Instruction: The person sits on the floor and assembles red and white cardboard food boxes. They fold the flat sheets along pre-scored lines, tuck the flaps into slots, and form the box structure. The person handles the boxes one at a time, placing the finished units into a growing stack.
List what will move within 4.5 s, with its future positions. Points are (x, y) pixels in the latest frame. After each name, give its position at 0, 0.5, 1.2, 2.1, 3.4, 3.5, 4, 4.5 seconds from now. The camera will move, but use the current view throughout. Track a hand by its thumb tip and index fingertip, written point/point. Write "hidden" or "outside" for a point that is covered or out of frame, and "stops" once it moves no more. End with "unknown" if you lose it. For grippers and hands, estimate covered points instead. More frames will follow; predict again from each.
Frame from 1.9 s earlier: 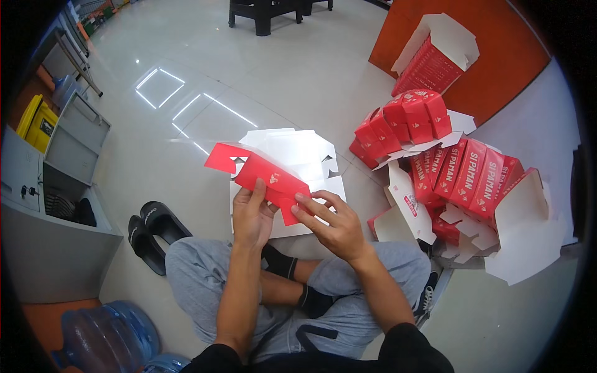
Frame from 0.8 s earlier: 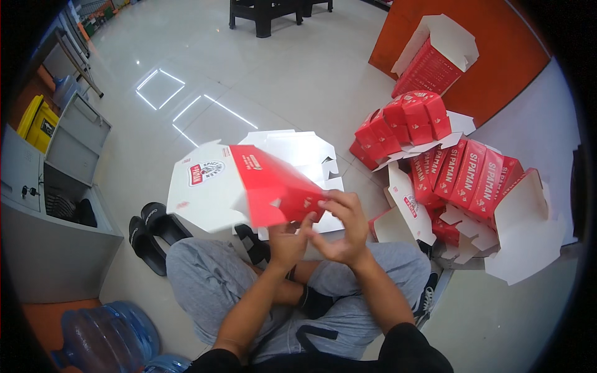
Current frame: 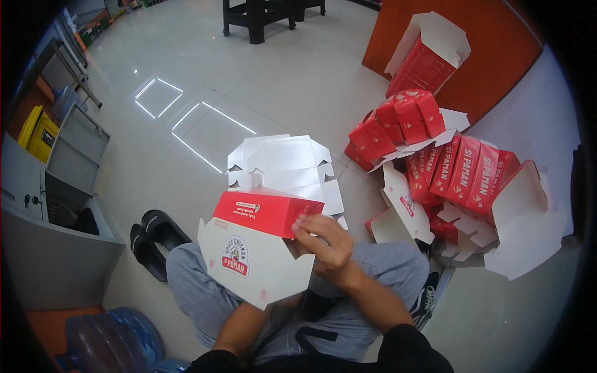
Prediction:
red and white cardboard food box: (261, 228) (261, 228) (302, 195) (328, 203) (325, 216) (322, 217) (312, 208) (316, 205)
left hand: (304, 249)/(299, 227) (306, 242)/(298, 219) (287, 212)/(265, 191) (287, 222)/(307, 202) (281, 208)/(295, 205) (279, 208)/(293, 205) (298, 216)/(289, 188) (296, 212)/(297, 191)
right hand: (296, 240)/(296, 227) (297, 233)/(294, 219) (345, 191)/(351, 183) (326, 193)/(324, 181) (302, 220)/(307, 206) (301, 218)/(306, 203) (303, 218)/(303, 203) (330, 199)/(322, 188)

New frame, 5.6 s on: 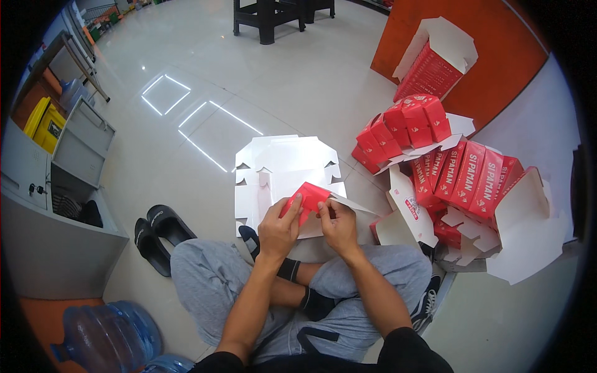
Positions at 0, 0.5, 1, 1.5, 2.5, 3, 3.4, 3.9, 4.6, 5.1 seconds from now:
red and white cardboard food box: (317, 205) (320, 207) (321, 209) (324, 217) (346, 234) (327, 208) (320, 193) (367, 156) (351, 182) (297, 201)
red and white cardboard food box: (287, 175) (287, 175) (287, 175) (287, 175) (287, 175) (287, 175) (287, 175) (287, 175) (303, 197) (285, 165)
left hand: (300, 210)/(301, 193) (303, 211)/(304, 195) (301, 203)/(300, 199) (306, 202)/(308, 201) (326, 223)/(328, 222) (307, 209)/(307, 209) (285, 200)/(292, 190) (269, 190)/(281, 183) (278, 210)/(256, 205) (280, 215)/(268, 206)
right hand: (321, 203)/(325, 210) (317, 208)/(322, 211) (315, 208)/(318, 208) (307, 218)/(311, 215) (339, 225)/(340, 219) (340, 219)/(338, 209) (359, 225)/(361, 215) (383, 209)/(385, 203) (377, 221)/(392, 202) (307, 230)/(337, 181)

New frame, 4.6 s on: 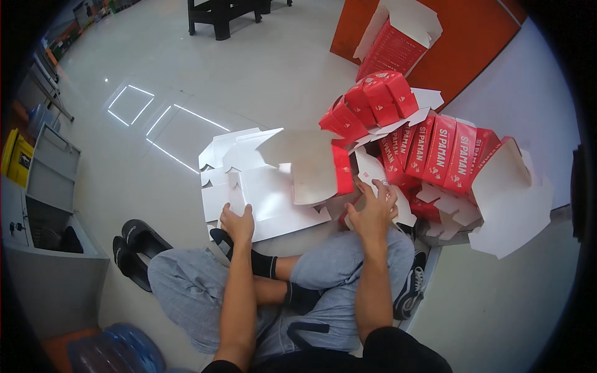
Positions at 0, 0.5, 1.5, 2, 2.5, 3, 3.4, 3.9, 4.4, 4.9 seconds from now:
red and white cardboard food box: (317, 170) (254, 199) (158, 203) stops
red and white cardboard food box: (271, 191) (250, 160) (268, 181) (277, 178) (272, 180) (267, 178) (270, 179) (269, 179) (264, 182) (255, 166)
left hand: (249, 206)/(226, 205) (251, 212)/(239, 204) (259, 212)/(241, 207) (265, 213)/(250, 200) (260, 212)/(247, 195) (255, 212)/(245, 194) (270, 214)/(261, 199) (275, 204)/(252, 191) (279, 235)/(258, 220) (273, 186)/(273, 180)
right hand: (350, 206)/(364, 184) (279, 224)/(303, 170) (220, 209)/(225, 194) (314, 186)/(333, 169) (315, 192)/(324, 178) (290, 202)/(302, 180) (278, 208)/(296, 187) (277, 209)/(294, 187) (280, 205)/(293, 186) (288, 189)/(287, 184)

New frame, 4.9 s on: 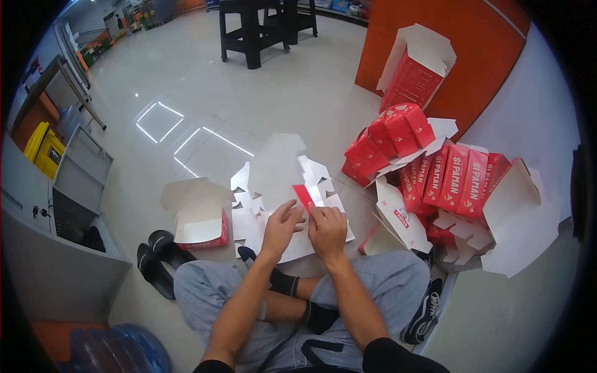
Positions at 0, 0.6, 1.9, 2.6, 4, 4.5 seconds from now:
red and white cardboard food box: (285, 191) (276, 195) (264, 208) (262, 224) (290, 235) (319, 194)
left hand: (300, 210)/(300, 205) (276, 209)/(277, 194) (270, 217)/(284, 211) (311, 250)/(309, 240) (295, 240)/(310, 220) (280, 224)/(242, 208)
right hand: (313, 214)/(312, 209) (313, 241)/(312, 215) (314, 240)/(301, 228) (303, 257)/(305, 244) (310, 237)/(310, 222) (354, 209)/(359, 203)

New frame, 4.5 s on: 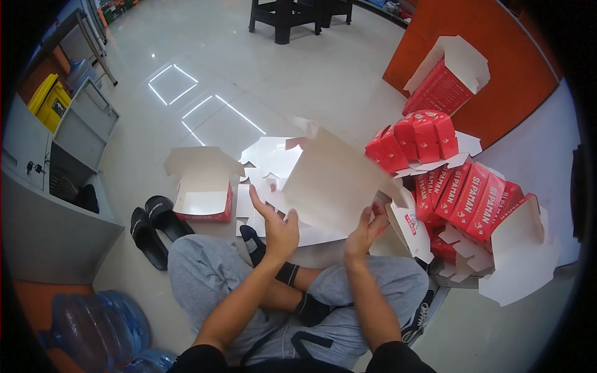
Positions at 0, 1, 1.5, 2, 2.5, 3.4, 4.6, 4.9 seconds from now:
red and white cardboard food box: (336, 185) (343, 211) (329, 212) (341, 212) (337, 211) (329, 220) (226, 185) (196, 175)
red and white cardboard food box: (285, 205) (285, 205) (285, 205) (285, 205) (285, 205) (285, 205) (285, 205) (333, 214)
left hand: (292, 209)/(254, 186) (301, 225)/(326, 207) (314, 219)/(315, 194) (320, 221)/(324, 197) (314, 218)/(317, 197) (316, 207)/(315, 190) (187, 163)/(191, 160) (164, 167)/(155, 167)
right hand: (369, 207)/(374, 201) (333, 212)/(330, 207) (321, 219)/(318, 213) (350, 204)/(342, 207) (330, 211)/(329, 221) (319, 224)/(324, 219) (341, 210)/(345, 205) (346, 222)/(378, 211)

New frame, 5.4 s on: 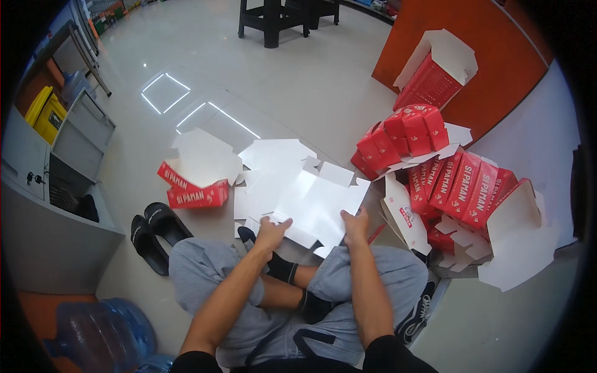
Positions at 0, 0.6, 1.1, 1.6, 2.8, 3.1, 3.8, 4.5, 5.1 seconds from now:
red and white cardboard food box: (315, 203) (299, 191) (295, 189) (299, 191) (323, 193) (324, 193) (310, 190) (310, 193) (312, 166)
left hand: (293, 218)/(269, 215) (268, 200)/(249, 168) (271, 217)/(270, 207) (275, 218)/(263, 200) (290, 220)/(285, 200) (293, 221)/(295, 198) (293, 221)/(284, 198) (309, 239)/(285, 213) (312, 191)/(313, 185)
right hand: (342, 213)/(355, 205) (329, 211)/(351, 193) (304, 222)/(326, 203) (318, 212)/(333, 198) (335, 216)/(354, 197) (334, 217)/(348, 196) (308, 221)/(324, 200) (310, 220)/(325, 201) (316, 210)/(316, 198)

